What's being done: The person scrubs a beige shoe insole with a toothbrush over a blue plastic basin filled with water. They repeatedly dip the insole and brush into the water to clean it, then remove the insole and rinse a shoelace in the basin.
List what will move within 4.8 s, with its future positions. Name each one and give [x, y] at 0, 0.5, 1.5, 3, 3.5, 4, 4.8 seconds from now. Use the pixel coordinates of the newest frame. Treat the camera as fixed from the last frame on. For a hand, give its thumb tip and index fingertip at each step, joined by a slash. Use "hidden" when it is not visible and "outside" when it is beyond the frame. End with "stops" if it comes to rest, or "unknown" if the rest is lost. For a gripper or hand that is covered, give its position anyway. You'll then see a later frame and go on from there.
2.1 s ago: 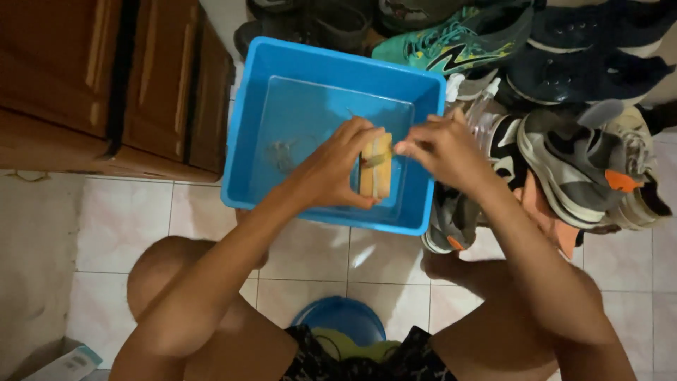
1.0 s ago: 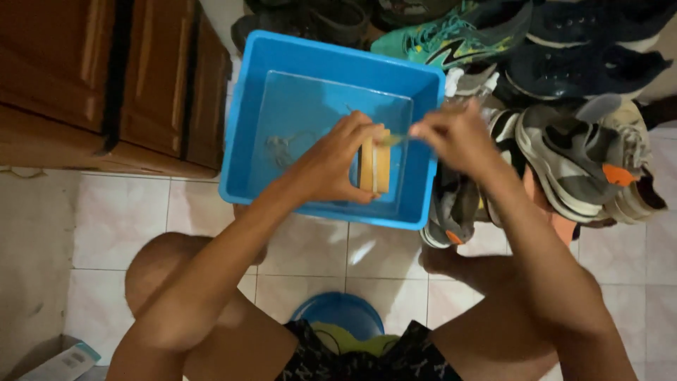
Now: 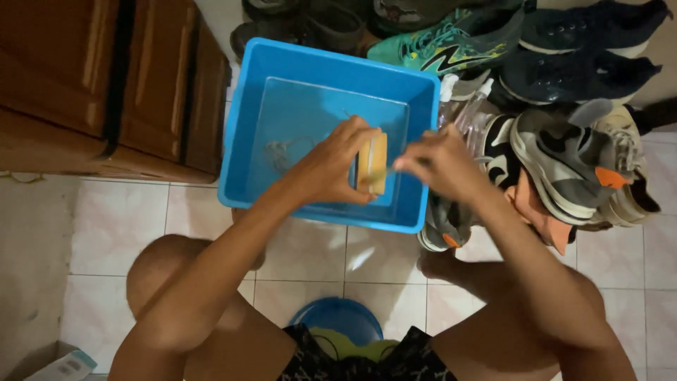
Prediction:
wooden block brush: [371, 164] [373, 164] [373, 170] [361, 144] [364, 129] [358, 118] [345, 105]
toothbrush with red and white bristles: [396, 168] [397, 173] [393, 156] [396, 123] [401, 117] [407, 132] [394, 163]
white shoelace: [369, 162] [370, 163] [372, 174] [360, 144] [364, 130] [361, 122] [357, 122]
left hand: [370, 202]/[380, 132] [373, 200]/[382, 132] [374, 205]/[383, 138] [370, 181]/[353, 102] [371, 169]/[351, 93] [368, 157]/[339, 82] [353, 146]/[327, 70]
right hand: [394, 173]/[403, 163] [395, 175]/[405, 165] [394, 157]/[399, 152] [388, 144]/[388, 145] [386, 142]/[380, 146] [380, 160]/[385, 141] [370, 189]/[371, 170]

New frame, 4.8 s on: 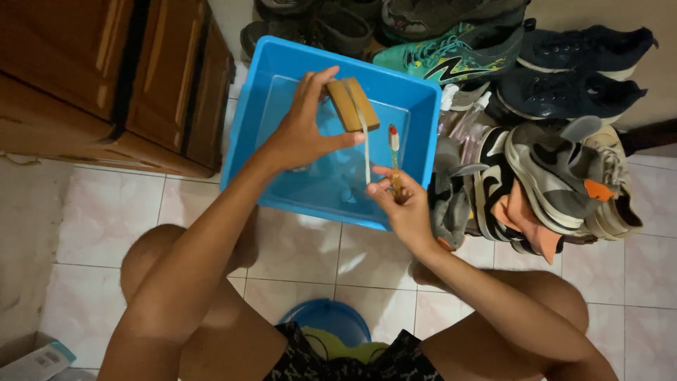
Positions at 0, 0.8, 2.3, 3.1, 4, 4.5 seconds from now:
wooden block brush: [352, 105] [380, 124] [390, 165] [392, 180] [386, 184] [381, 186]
toothbrush with red and white bristles: [396, 164] [413, 138] [420, 128] [411, 129] [409, 105] [416, 109]
white shoelace: [363, 122] [381, 126] [393, 165] [394, 178] [390, 179] [388, 180]
left hand: [358, 144]/[337, 69] [381, 166]/[369, 82] [391, 206]/[392, 116] [386, 223]/[399, 135] [384, 227]/[388, 134] [378, 229]/[384, 136]
right hand: [371, 188]/[373, 170] [391, 166]/[393, 147] [425, 142]/[407, 143] [402, 141]/[400, 144] [405, 135]/[393, 126] [405, 144]/[400, 132]

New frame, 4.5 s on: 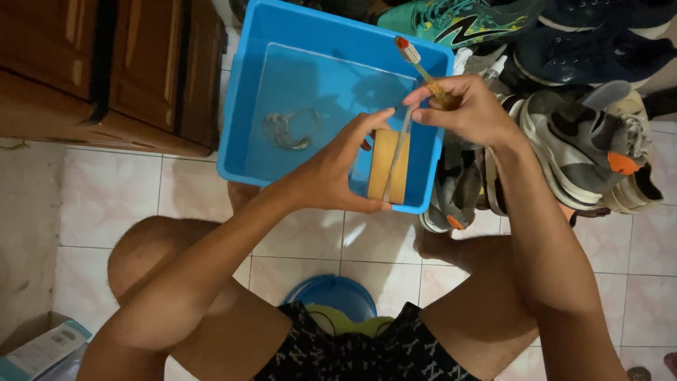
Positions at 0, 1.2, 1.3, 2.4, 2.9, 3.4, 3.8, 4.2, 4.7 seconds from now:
wooden block brush: [389, 166] [393, 152] [387, 142] [341, 75] [345, 82] [361, 105] [364, 111] [371, 120] [377, 127]
toothbrush with red and white bristles: [427, 77] [426, 60] [427, 61] [401, 97] [395, 111] [398, 125] [397, 125] [411, 112] [411, 138]
white shoelace: [397, 158] [395, 152] [388, 142] [341, 76] [346, 82] [362, 105] [364, 109] [373, 114] [379, 124]
left hand: [386, 212]/[393, 110] [390, 195]/[400, 116] [387, 187]/[395, 105] [349, 117]/[330, 34] [350, 126]/[339, 43] [368, 147]/[359, 70] [371, 151]/[365, 75] [374, 160]/[373, 85] [375, 167]/[382, 92]
right hand: [415, 118]/[410, 104] [403, 107]/[400, 92] [408, 101]/[405, 102] [417, 113]/[411, 89] [411, 128]/[397, 112] [396, 120]/[415, 128] [401, 119]/[410, 121] [410, 108]/[419, 116] [411, 141]/[423, 141]

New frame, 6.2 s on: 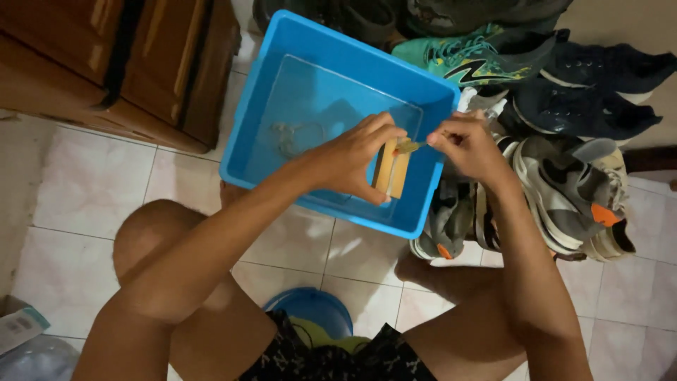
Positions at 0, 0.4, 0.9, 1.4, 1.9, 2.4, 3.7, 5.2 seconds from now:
toothbrush with red and white bristles: [429, 142] [415, 160] [415, 153] [421, 140] [424, 137] [425, 136] [416, 147] [420, 144]
right hand: [425, 139]/[432, 143] [412, 165]/[420, 162] [417, 156]/[424, 156] [422, 141]/[430, 144] [426, 137]/[434, 141] [429, 136]/[437, 142] [415, 149]/[426, 148] [422, 145]/[428, 147]

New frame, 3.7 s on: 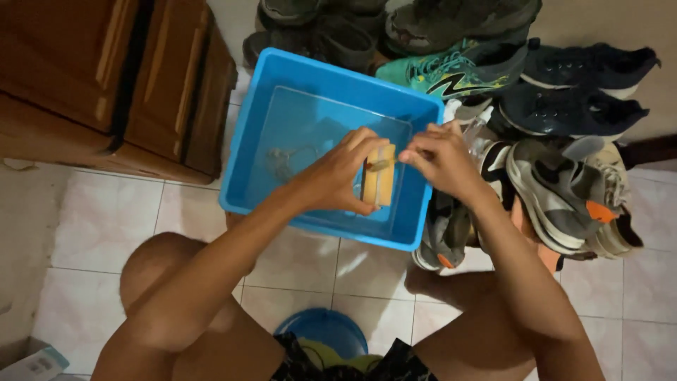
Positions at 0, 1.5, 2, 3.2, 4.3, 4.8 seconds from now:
wooden block brush: [379, 175] [375, 172] [374, 168] [377, 167] [377, 173] [361, 125]
toothbrush with red and white bristles: [402, 159] [405, 156] [405, 158] [411, 150] [400, 159] [405, 123]
white shoelace: [378, 178] [375, 174] [374, 171] [378, 169] [376, 175] [360, 128]
left hand: [372, 210]/[388, 142] [371, 206]/[383, 141] [370, 203]/[382, 137] [374, 202]/[387, 137] [372, 211]/[387, 141] [375, 158]/[349, 94]
right hand: [401, 161]/[411, 159] [407, 157]/[414, 158] [407, 159]/[412, 160] [411, 148]/[416, 152] [403, 157]/[410, 160] [396, 143]/[389, 153]

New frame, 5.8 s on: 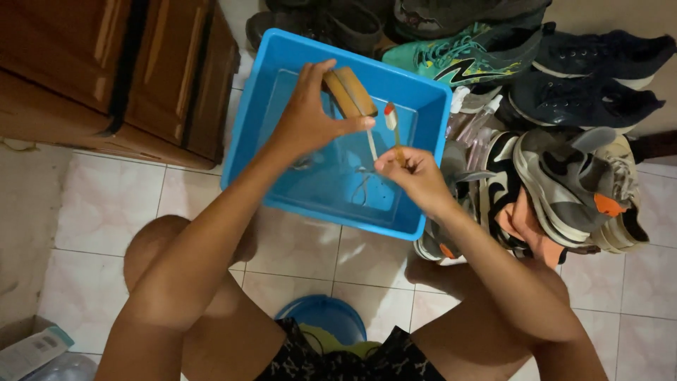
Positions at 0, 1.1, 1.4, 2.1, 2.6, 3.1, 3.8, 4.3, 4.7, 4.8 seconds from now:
wooden block brush: [350, 94] [358, 98] [359, 112] [371, 137] [376, 148] [378, 154] [379, 153] [378, 155] [380, 151] [379, 157]
toothbrush with red and white bristles: [397, 140] [395, 147] [408, 112] [414, 130] [417, 125] [416, 122] [413, 126] [415, 125] [412, 133] [417, 127]
white shoelace: [360, 110] [359, 100] [361, 112] [374, 139] [378, 150] [378, 154] stops
left hand: [370, 127]/[332, 61] [373, 137]/[349, 66] [368, 152]/[354, 74] [374, 178]/[374, 102] [377, 186]/[383, 114] [379, 189]/[385, 118] stops
right hand: [381, 165]/[378, 167] [398, 165]/[394, 151] [427, 132]/[416, 117] [414, 126]/[426, 137] [416, 120]/[425, 130] [417, 119]/[425, 126] [414, 124]/[420, 127] [418, 123]/[424, 127] [415, 132]/[423, 132] [419, 124]/[426, 127]

